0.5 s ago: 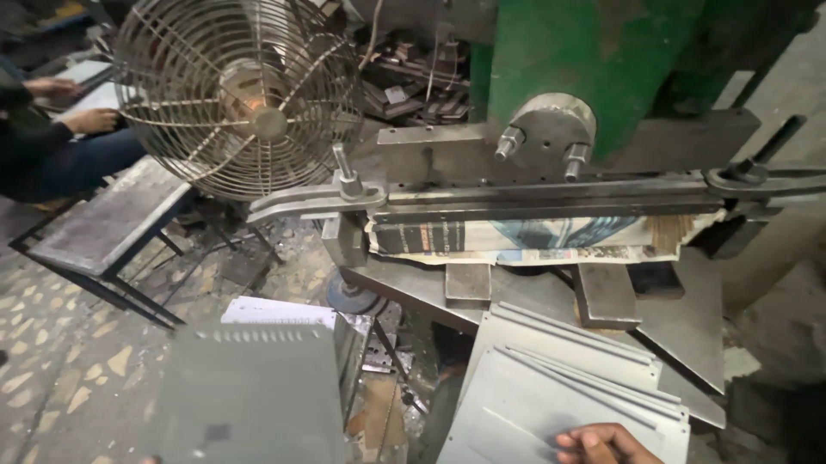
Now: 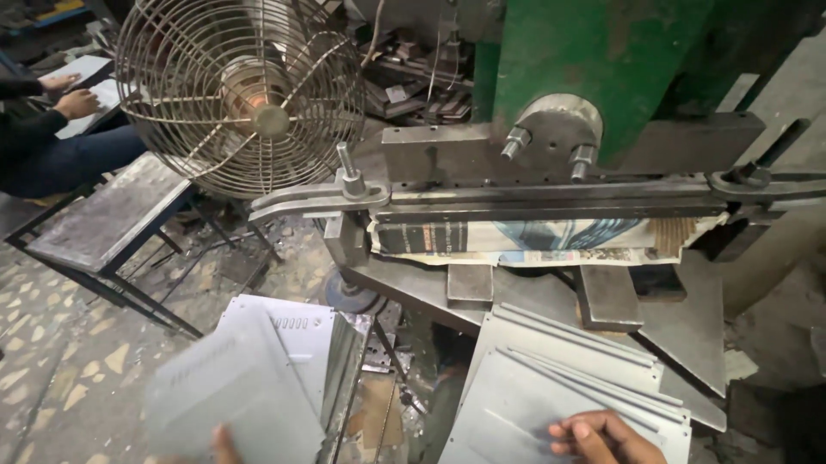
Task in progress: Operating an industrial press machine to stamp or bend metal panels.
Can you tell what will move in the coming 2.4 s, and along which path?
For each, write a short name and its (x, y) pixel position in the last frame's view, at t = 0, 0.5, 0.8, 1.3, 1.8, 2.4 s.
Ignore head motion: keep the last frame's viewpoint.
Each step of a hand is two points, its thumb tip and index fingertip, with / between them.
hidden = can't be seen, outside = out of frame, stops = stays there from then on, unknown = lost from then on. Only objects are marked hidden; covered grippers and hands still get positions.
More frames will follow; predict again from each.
grey metal panel with square cutout: hidden (237, 407) (517, 317) (580, 297) (576, 298) (474, 368)
right hand: (581, 424)/(573, 428) (560, 410)/(548, 415) (607, 304)/(580, 310) (652, 278)/(637, 286) (661, 288)/(646, 284) (554, 386)/(569, 378)

